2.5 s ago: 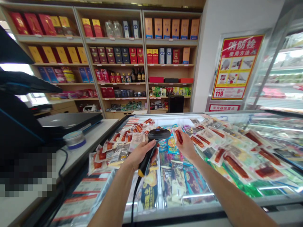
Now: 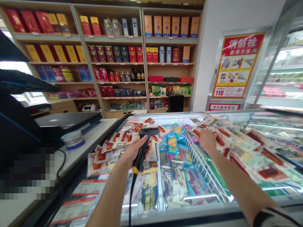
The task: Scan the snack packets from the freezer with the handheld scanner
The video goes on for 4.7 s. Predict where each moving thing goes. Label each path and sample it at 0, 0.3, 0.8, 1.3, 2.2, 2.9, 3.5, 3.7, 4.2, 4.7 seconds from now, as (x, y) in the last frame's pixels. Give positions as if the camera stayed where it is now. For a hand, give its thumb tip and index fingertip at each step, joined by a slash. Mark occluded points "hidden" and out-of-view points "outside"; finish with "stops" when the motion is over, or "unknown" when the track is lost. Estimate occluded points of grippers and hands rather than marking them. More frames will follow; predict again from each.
black and yellow barcode scanner: (143, 145) (142, 145) (141, 144) (149, 147) (138, 144) (141, 145) (147, 146) (148, 147) (141, 144) (136, 144)
small red sausage packet: (161, 129) (161, 129) (164, 131) (176, 134) (190, 133) (192, 134) (192, 134) (192, 134) hidden hidden
small red sausage packet: (155, 139) (155, 139) (155, 139) (155, 139) (155, 139) (166, 138) (176, 134) (176, 134) (185, 135) (195, 135)
left hand: (146, 137)/(150, 145) (145, 136)/(148, 143) (145, 136)/(148, 144) (151, 139)/(155, 147) (140, 136)/(145, 142) (144, 137)/(149, 143) (148, 139)/(154, 144) (149, 139)/(156, 145) (143, 137)/(150, 142) (138, 136)/(145, 140)
right hand: (198, 136)/(202, 133) (186, 130)/(188, 127) (166, 133)/(167, 132) (178, 138)/(179, 134) (185, 133)/(187, 130) (167, 139)/(168, 137) (177, 138)/(179, 136) (177, 138)/(180, 135) (185, 137)/(188, 136) (177, 137)/(179, 135)

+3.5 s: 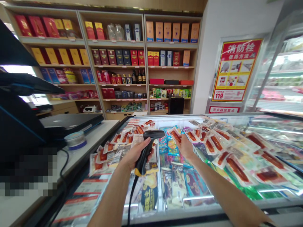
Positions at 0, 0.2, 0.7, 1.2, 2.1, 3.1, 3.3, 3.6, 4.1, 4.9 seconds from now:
black and yellow barcode scanner: (148, 147) (148, 148) (142, 145) (137, 145) (147, 148) (145, 147) (143, 146) (142, 147) (143, 146) (151, 148)
small red sausage packet: (176, 136) (175, 136) (185, 138) (195, 137) (195, 137) (195, 137) hidden hidden hidden hidden
white-backed snack packet: (149, 153) (149, 153) (149, 153) (149, 153) (173, 140) (176, 139) (182, 138) (201, 137) (203, 139) (203, 139)
clear packet of dark snack: hidden hidden hidden hidden (158, 162) (158, 162) (158, 162) (158, 162) (160, 155) (179, 135)
left hand: (148, 140)/(154, 146) (150, 140)/(156, 147) (144, 139)/(150, 143) (139, 138)/(146, 141) (148, 140)/(154, 145) (146, 138)/(153, 143) (145, 138)/(152, 143) (144, 139)/(150, 145) (143, 139)/(149, 144) (152, 141)/(155, 151)
right hand: (176, 140)/(179, 138) (177, 140)/(179, 137) (184, 139)/(188, 138) (176, 139)/(179, 137) (178, 137)/(179, 139) (180, 137)/(179, 138) (188, 134)/(187, 135) (204, 132)/(208, 129) (162, 157)/(164, 145) (182, 139)/(181, 135)

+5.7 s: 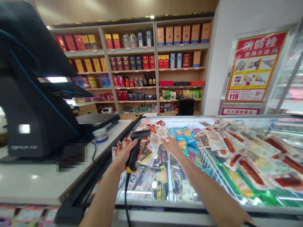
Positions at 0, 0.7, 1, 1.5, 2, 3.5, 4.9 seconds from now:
black and yellow barcode scanner: (135, 147) (147, 149) (153, 149) (160, 149) (144, 149) (159, 153) (141, 151)
pale yellow snack packet: (154, 143) (169, 146) (175, 148) (190, 142) (207, 140) (213, 145) hidden
small red sausage packet: hidden (159, 150) (159, 150) (159, 150) (159, 150) (192, 140) (207, 148)
left hand: (138, 141)/(140, 147) (148, 143)/(150, 151) (154, 141)/(157, 149) (162, 141)/(166, 149) (146, 141)/(149, 149) (163, 146)/(165, 153) (144, 144)/(146, 152)

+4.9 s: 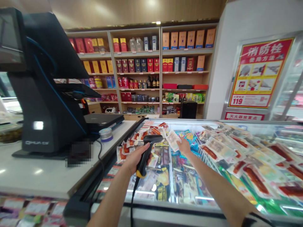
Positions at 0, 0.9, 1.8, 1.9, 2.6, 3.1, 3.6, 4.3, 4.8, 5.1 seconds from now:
black and yellow barcode scanner: (146, 151) (152, 149) (120, 162) (117, 163) (139, 161) (161, 156) (157, 154) (155, 156) (161, 152) (149, 154)
white-backed snack packet: (173, 140) (213, 137) (217, 147) (217, 147) (217, 147) (217, 147) hidden hidden hidden hidden
clear packet of dark snack: hidden hidden (141, 153) (140, 152) (174, 141) (192, 142) (215, 140) (183, 140) (200, 137) (208, 138)
left hand: (149, 144)/(150, 152) (156, 143)/(157, 150) (123, 154)/(125, 161) (121, 154)/(124, 162) (142, 152)/(144, 160) (165, 149)/(167, 156) (161, 147)/(162, 155) (158, 149)/(160, 157) (164, 146)/(166, 153) (153, 147)/(154, 155)
right hand: (178, 141)/(178, 138) (218, 137)/(217, 135) (139, 160)/(145, 144) (137, 164)/(138, 150) (176, 145)/(175, 141) (196, 149)/(194, 143) (219, 138)/(219, 133) (184, 146)/(187, 135) (202, 142)/(207, 133) (203, 140)/(206, 133)

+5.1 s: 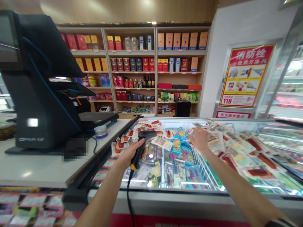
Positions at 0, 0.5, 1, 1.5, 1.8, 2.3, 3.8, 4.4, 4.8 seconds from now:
black and yellow barcode scanner: (141, 146) (137, 149) (151, 147) (141, 142) (128, 146) (122, 150) (146, 149) (146, 145) (141, 145)
pale yellow snack packet: (162, 143) (162, 142) (178, 135) (193, 133) hidden hidden hidden hidden hidden
clear packet of dark snack: hidden hidden hidden hidden (144, 141) (144, 146) (179, 138) (189, 135) (194, 134)
left hand: (144, 141)/(145, 148) (139, 143)/(141, 149) (153, 141)/(156, 148) (144, 137)/(146, 144) (130, 141)/(132, 147) (124, 144)/(126, 150) (149, 143)/(151, 149) (149, 140)/(151, 147) (144, 140)/(145, 147)
right hand: (190, 135)/(194, 129) (168, 148)/(167, 139) (182, 143)/(181, 134) (193, 138)/(195, 131) (175, 136)/(177, 132) (149, 150)/(148, 148) (182, 133)/(183, 134) unknown

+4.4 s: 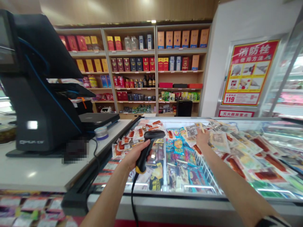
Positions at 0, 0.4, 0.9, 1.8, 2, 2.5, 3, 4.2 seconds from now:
black and yellow barcode scanner: (147, 147) (142, 148) (147, 148) (133, 146) (134, 146) (145, 144) (153, 142) (126, 150)
small red sausage packet: (170, 134) (170, 134) (177, 135) (195, 133) (195, 133) (195, 133) hidden hidden
long red sausage packet: hidden (160, 133) (158, 134) (157, 135) (157, 136) (176, 132) (183, 131) (183, 133)
left hand: (150, 142)/(152, 149) (144, 142)/(146, 149) (151, 142)/(152, 149) (137, 139)/(138, 145) (138, 139)/(139, 147) (147, 139)/(148, 145) (155, 136)/(157, 143) (130, 143)/(132, 149)

